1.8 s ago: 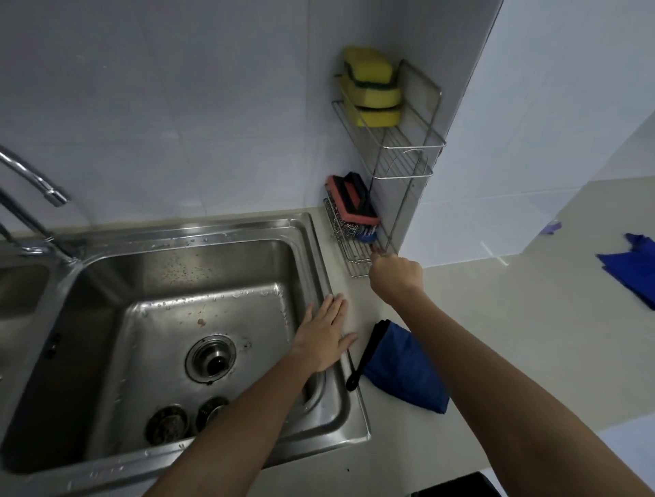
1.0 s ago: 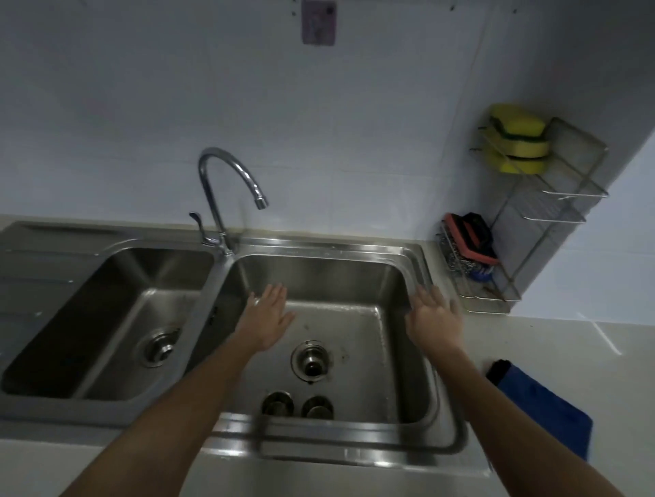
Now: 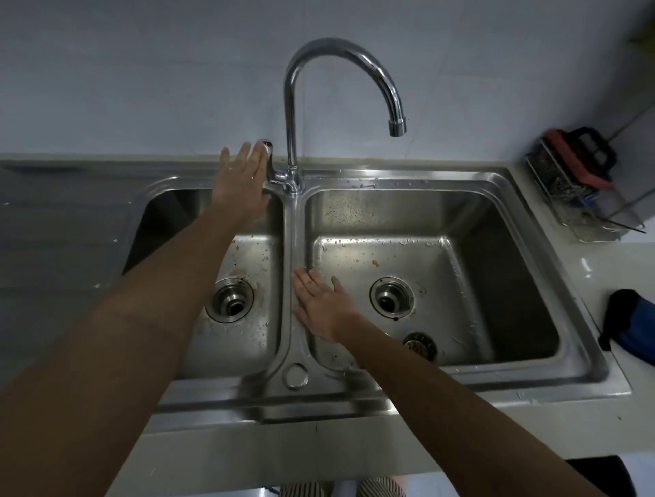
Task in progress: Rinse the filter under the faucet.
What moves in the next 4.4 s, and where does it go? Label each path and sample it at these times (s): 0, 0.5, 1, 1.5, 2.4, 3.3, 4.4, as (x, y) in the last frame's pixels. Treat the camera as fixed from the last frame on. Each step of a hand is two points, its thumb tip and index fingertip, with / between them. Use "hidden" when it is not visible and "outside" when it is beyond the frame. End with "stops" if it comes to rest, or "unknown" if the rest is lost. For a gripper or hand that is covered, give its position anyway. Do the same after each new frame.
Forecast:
round metal sink strainer: (379, 348) (379, 348) (379, 348) (379, 351) (390, 174) (368, 175) (372, 173)
left hand: (272, 190)/(263, 146) (266, 182)/(259, 139) (347, 311)/(356, 303) (376, 346)/(364, 337) (366, 160)/(377, 178) (355, 165)/(367, 173) (346, 146)/(375, 163)
right hand: (293, 304)/(294, 271) (294, 304)/(295, 271) (394, 333)/(390, 326) (387, 332)/(384, 324) (408, 177)/(404, 166) (391, 182)/(382, 175) (389, 171)/(382, 161)

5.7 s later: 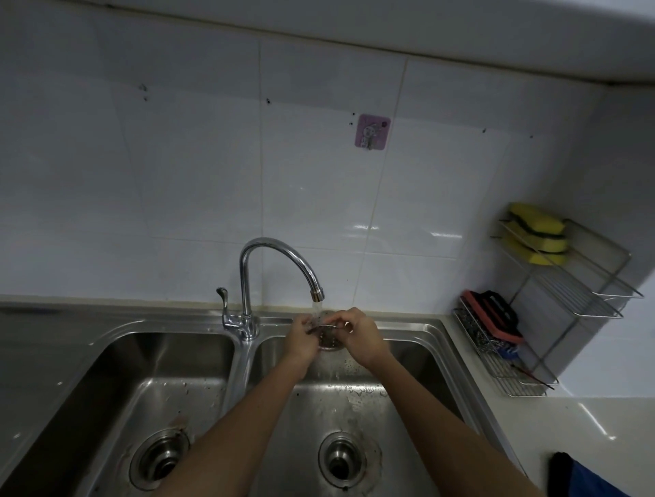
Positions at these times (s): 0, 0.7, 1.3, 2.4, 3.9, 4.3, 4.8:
round metal sink strainer: (327, 332) (304, 322) (333, 328) (297, 496) outside stops
round metal sink strainer: hidden hidden outside hidden (328, 358) (324, 330) (299, 322)
left hand: (321, 329)/(316, 321) (292, 328)/(294, 314) (315, 324)/(322, 310) (285, 488)/(283, 494) (305, 342)/(306, 348) (300, 323)/(303, 322) (280, 330)/(284, 325)
right hand: (337, 334)/(326, 325) (318, 324)/(314, 316) (342, 336)/(339, 326) (307, 486)/(301, 490) (337, 351)/(333, 353) (331, 343)/(332, 327) (316, 337)/(309, 326)

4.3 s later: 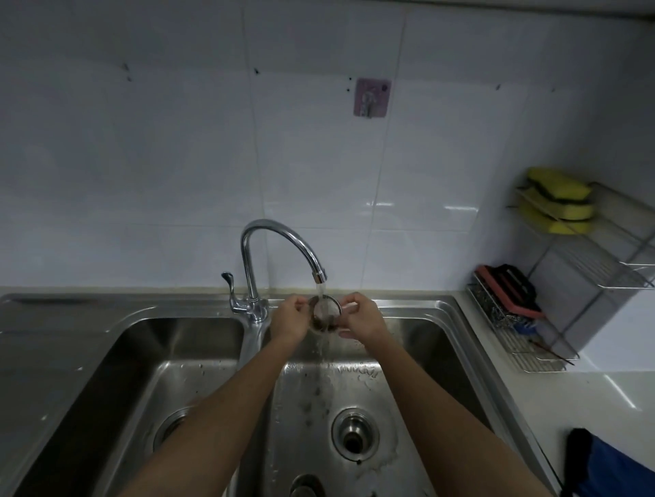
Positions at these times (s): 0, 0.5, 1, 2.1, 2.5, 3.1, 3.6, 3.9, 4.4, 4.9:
round metal sink strainer: (325, 313) (298, 305) (312, 304) (312, 315) (319, 326) (322, 316) (324, 330) (309, 319) (325, 321) (318, 309)
left hand: (305, 305)/(308, 304) (286, 312)/(289, 308) (306, 298)/(305, 289) (303, 303)/(301, 308) (319, 304)/(316, 305) (324, 311)/(312, 306) (318, 314)/(321, 302) (301, 304)/(300, 301) (319, 306)/(325, 297) (311, 296)/(304, 298)
right hand: (337, 324)/(338, 308) (322, 319)/(313, 308) (327, 297)/(331, 295) (322, 306)/(335, 296) (329, 315)/(328, 316) (340, 319)/(340, 311) (329, 305)/(328, 301) (336, 314)/(334, 320) (332, 300)/(335, 286) (343, 306)/(341, 309)

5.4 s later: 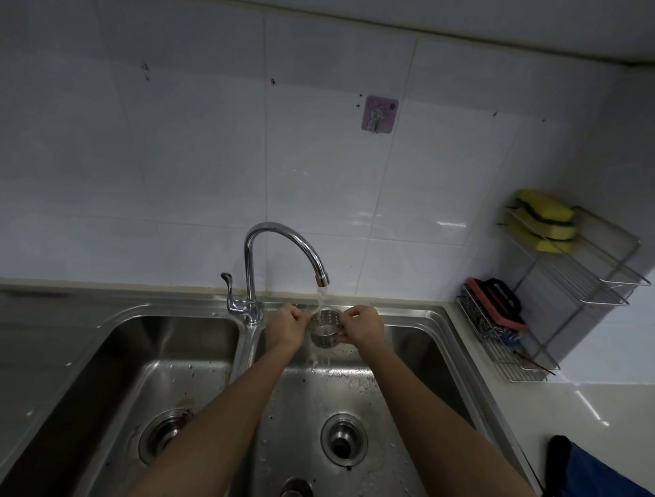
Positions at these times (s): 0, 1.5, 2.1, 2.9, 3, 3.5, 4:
round metal sink strainer: (296, 489) (296, 489) (296, 489) (296, 489) (296, 489) (296, 489) (315, 495)
round metal sink strainer: (325, 328) (328, 307) (345, 309) (357, 422) (356, 445) (375, 476) outside
left hand: (308, 310)/(303, 318) (320, 296)/(320, 288) (328, 312)/(328, 293) (346, 414)/(346, 408) (345, 435)/(350, 434) (365, 464)/(372, 459) outside/(309, 474)
right hand: (342, 318)/(340, 320) (341, 308)/(337, 300) (356, 325)/(349, 312) (366, 407)/(366, 410) (363, 432)/(363, 435) (386, 466)/(384, 463) (425, 476)/(422, 476)

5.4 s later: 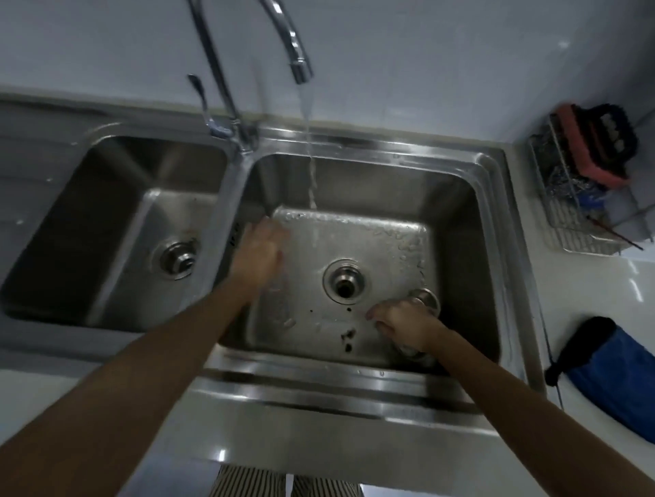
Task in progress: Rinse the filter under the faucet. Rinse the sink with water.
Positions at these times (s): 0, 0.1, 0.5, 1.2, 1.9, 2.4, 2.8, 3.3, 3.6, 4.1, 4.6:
left hand: (278, 251)/(287, 234) (232, 250)/(235, 227) (244, 225)/(230, 193) (245, 218)/(230, 185) (253, 221)/(232, 185) (254, 222)/(232, 188) (254, 220)/(233, 185) (251, 221)/(231, 188) stops
right hand: (377, 320)/(367, 316) (361, 329)/(348, 322) (332, 351)/(315, 334) (317, 347)/(299, 332) (285, 285)/(284, 265) (362, 243)/(369, 227) (330, 251)/(326, 251) (326, 266)/(327, 260) (317, 236)/(317, 221) (342, 295)/(349, 287) (294, 284)/(305, 255)

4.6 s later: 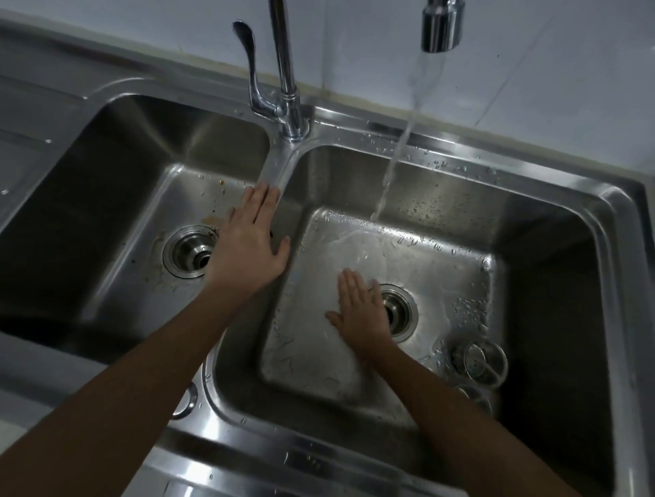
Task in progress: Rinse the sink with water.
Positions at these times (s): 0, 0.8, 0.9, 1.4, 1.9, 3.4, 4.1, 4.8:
curved chrome faucet spout: (443, 15) (443, 15) outside outside outside outside stops
left hand: (286, 238)/(271, 189) (207, 278)/(199, 246) (151, 277)/(141, 248) (8, 255)/outside (12, 223)/outside (49, 167)/(23, 121) stops
right hand: (326, 309)/(344, 273) (466, 62)/(432, 88) outside outside outside (218, 204)/(240, 190) (183, 261)/(193, 240) (141, 289)/(146, 262)

